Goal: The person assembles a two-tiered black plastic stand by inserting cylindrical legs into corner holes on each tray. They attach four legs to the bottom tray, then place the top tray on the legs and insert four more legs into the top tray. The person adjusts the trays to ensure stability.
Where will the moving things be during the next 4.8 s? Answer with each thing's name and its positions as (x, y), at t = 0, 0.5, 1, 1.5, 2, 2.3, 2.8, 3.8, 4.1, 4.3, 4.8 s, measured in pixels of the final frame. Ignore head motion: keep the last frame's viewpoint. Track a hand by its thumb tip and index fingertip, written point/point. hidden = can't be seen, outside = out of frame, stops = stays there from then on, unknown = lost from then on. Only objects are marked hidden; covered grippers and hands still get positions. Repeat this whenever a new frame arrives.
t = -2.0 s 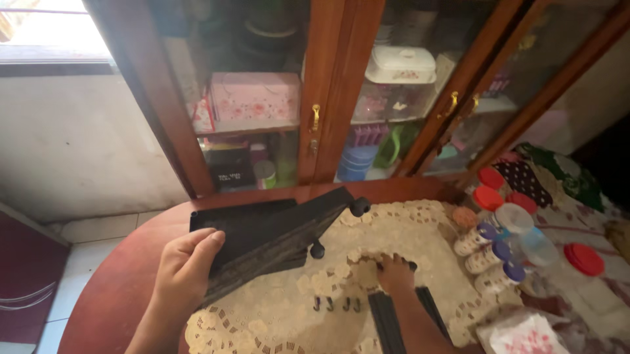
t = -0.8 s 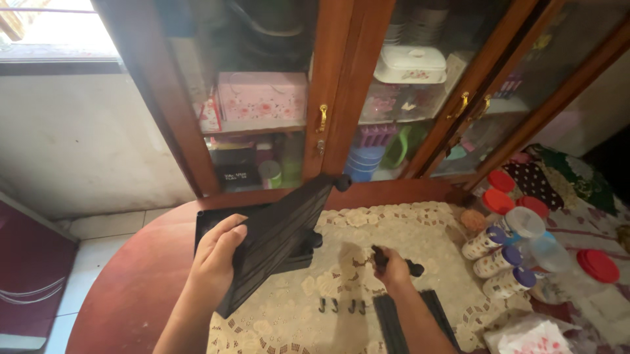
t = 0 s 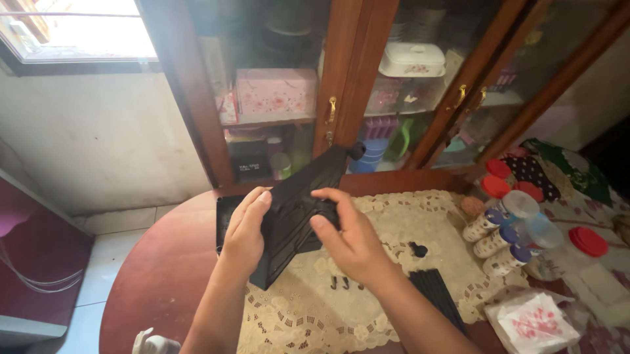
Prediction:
black perforated plastic tray: (293, 214) (292, 215) (290, 207) (276, 197) (271, 193) (277, 200) (271, 216) (261, 205) (257, 213) (262, 213) (246, 197)
black caster wheel: (326, 211) (296, 237) (293, 242) (292, 242) (295, 253) (292, 258) (282, 254) (283, 246) (284, 253) (284, 254) (286, 243)
left hand: (264, 197)/(284, 193) (262, 205)/(276, 209) (261, 212)/(276, 206) (262, 226)/(265, 214) (269, 236)/(267, 227) (264, 233)/(264, 226) (249, 223)/(253, 214) (249, 237)/(252, 231) (237, 227)/(247, 222) (243, 226)/(252, 223) (260, 233)/(259, 227)
right hand: (318, 223)/(318, 196) (287, 247)/(290, 216) (285, 250)/(292, 219) (291, 240)/(284, 232) (302, 234)/(299, 266) (297, 234)/(283, 269) (277, 271)/(279, 229) (299, 219)/(283, 273) (279, 277)/(294, 226) (275, 266)/(284, 232) (294, 236)/(285, 233)

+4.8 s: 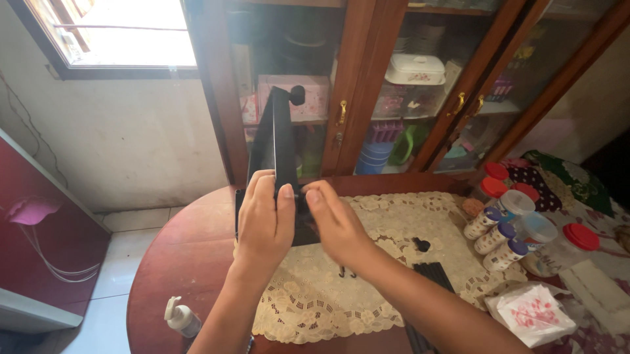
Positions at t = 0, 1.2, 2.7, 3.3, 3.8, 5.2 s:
black perforated plastic tray: (276, 157) (291, 168) (286, 166) (286, 173) (288, 209) (309, 196)
black caster wheel: (305, 202) (314, 191) (308, 194) (309, 194) (311, 209) (366, 146)
left hand: (287, 186)/(284, 184) (282, 185)/(289, 181) (279, 179)/(283, 176) (284, 184)/(283, 181) (291, 188)/(290, 190) (285, 199)/(286, 208)
right hand: (312, 193)/(303, 197) (313, 202)/(313, 178) (306, 198)/(301, 188) (321, 174)/(308, 205) (294, 242)/(293, 181) (352, 147)/(356, 140)

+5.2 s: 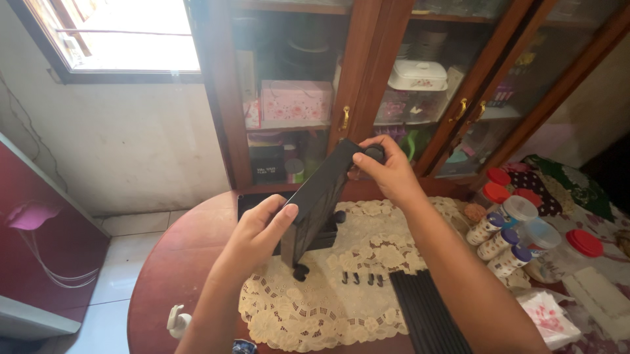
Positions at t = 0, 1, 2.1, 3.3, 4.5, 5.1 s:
black perforated plastic tray: (315, 205) (313, 215) (316, 200) (328, 196) (296, 207) (295, 198)
black caster wheel: (373, 154) (365, 169) (352, 151) (361, 139) (345, 130) (334, 124)
black caster wheel: (428, 250) (428, 250) hidden (393, 188) (317, 187) (317, 189)
left hand: (292, 209)/(292, 217) (301, 194)/(305, 196) (287, 177)/(298, 185) (300, 165)/(313, 165) (275, 164)/(286, 176) (279, 169)/(293, 169)
right hand: (359, 156)/(362, 148) (379, 185)/(360, 188) (422, 255)/(420, 250) (384, 186)/(392, 180) (304, 191)/(310, 172) (304, 191)/(313, 176)

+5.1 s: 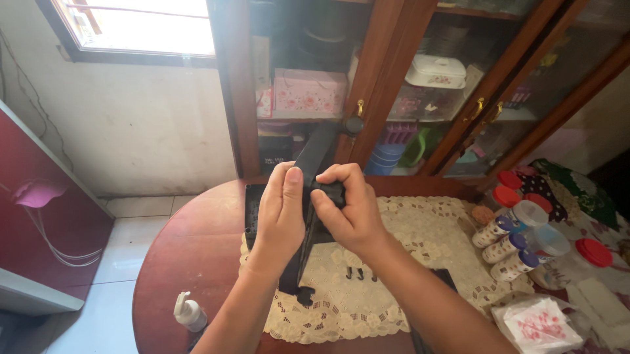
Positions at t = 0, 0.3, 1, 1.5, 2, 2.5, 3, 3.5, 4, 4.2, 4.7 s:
black perforated plastic tray: (307, 202) (303, 176) (291, 173) (292, 183) (286, 175) (284, 167) (289, 202) (284, 174) (286, 201) (278, 227) (293, 191)
black caster wheel: (353, 125) (338, 115) (321, 125) (320, 139) (311, 118) (308, 130) (318, 135) (316, 121) (314, 141) (321, 145) (325, 135)
black caster wheel: (331, 194) (328, 196) (314, 200) (314, 196) (319, 189) (309, 191) (305, 187) (309, 201) (306, 196) (299, 195) (313, 199)
left hand: (292, 171)/(306, 170) (297, 175)/(304, 170) (288, 178)/(289, 177) (283, 175)/(286, 178) (286, 182)/(285, 179) (286, 174)/(278, 172) (278, 167)/(281, 174) (284, 177)/(281, 177) (276, 176)/(279, 178) (264, 173)/(274, 179) (288, 188)/(289, 189)
right hand: (317, 194)/(327, 179) (317, 192)/(320, 185) (321, 178)/(309, 195) (298, 208)/(314, 177) (313, 176)/(306, 190) (318, 169)/(305, 216) (297, 203)/(307, 172) (316, 178)/(311, 209) (324, 177)/(311, 185) (293, 227)/(312, 176) (318, 184)/(305, 200)

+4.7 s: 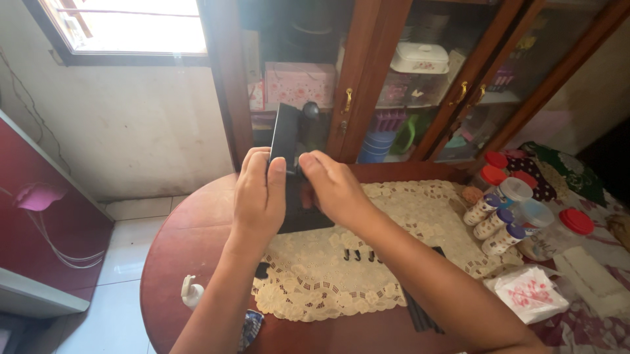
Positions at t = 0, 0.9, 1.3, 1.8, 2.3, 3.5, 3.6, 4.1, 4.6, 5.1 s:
black perforated plastic tray: (285, 162) (284, 176) (293, 172) (294, 165) (286, 165) (307, 217) (304, 225) (296, 251) (292, 265) (294, 266)
black caster wheel: (310, 109) (317, 116) (325, 121) (320, 120) (326, 123) hidden hidden hidden hidden hidden
black caster wheel: (303, 171) (302, 173) (307, 177) (312, 189) (322, 195) (377, 256) (377, 260) (361, 283) (347, 293) (347, 296)
left hand: (280, 159)/(281, 161) (274, 158)/(278, 158) (286, 159)/(288, 161) (297, 170)/(294, 172) (308, 181)/(298, 176) (258, 204)/(237, 192) (239, 212)/(222, 208) (234, 247)/(240, 252) (235, 261)/(237, 260) (243, 259)/(244, 259)
right hand: (307, 156)/(297, 173) (292, 197)/(304, 154) (298, 188)/(310, 164) (318, 166)/(310, 198) (323, 166)/(317, 199) (365, 210)/(354, 215) (365, 218)/(354, 223) (353, 246)/(345, 248) (340, 256)/(343, 258) (339, 261)/(344, 259)

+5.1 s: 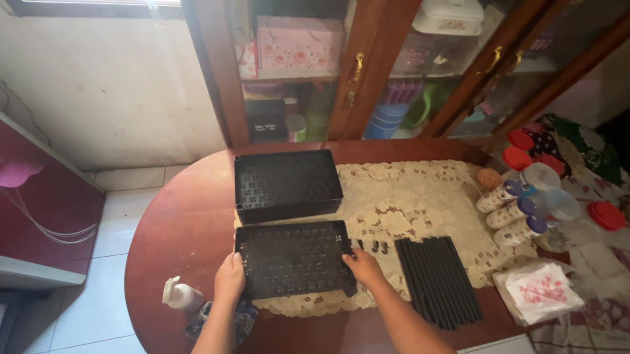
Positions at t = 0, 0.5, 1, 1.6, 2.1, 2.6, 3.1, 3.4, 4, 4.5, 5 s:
black cylindrical leg: (408, 279) (408, 279) (408, 279) (407, 273) (404, 276) (399, 246) (382, 261) (383, 262) (371, 272) (367, 276) (365, 276)
left hand: (237, 253)/(239, 251) (239, 256)/(239, 254) (240, 257)/(234, 259) (242, 265)/(226, 263) (241, 273)/(224, 270) (297, 288)/(292, 272) (345, 304)/(341, 278) (356, 300)/(350, 279) (357, 294)/(357, 281) stops
right hand: (343, 255)/(349, 251) (346, 256)/(350, 254) (357, 245)/(358, 250) (410, 293)/(423, 293) (406, 297)/(415, 298) (384, 270)/(391, 259) (372, 277)/(378, 270) (370, 279)/(375, 270) (361, 287)/(366, 277) (378, 286)/(383, 272) (373, 276)/(380, 270)

